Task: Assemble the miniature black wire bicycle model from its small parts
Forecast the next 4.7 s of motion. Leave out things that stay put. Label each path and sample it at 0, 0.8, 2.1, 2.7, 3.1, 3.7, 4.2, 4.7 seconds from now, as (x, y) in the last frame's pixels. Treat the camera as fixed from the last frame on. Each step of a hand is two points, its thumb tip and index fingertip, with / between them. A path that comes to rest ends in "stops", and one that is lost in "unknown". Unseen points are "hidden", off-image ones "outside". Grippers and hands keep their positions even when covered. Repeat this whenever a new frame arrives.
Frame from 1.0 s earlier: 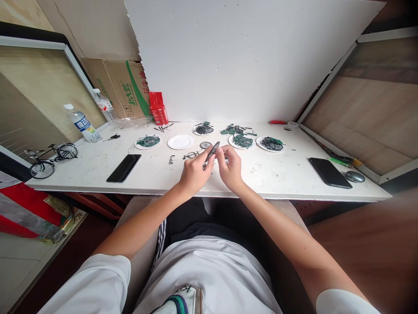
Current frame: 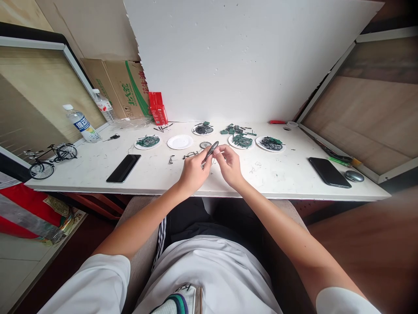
left hand: (212, 156)/(215, 147) (212, 156)/(214, 146) (211, 156)/(215, 147) (211, 156)/(215, 147) (211, 157)/(215, 149) (211, 158)/(215, 153) (211, 158)/(214, 158) (210, 158)/(214, 155)

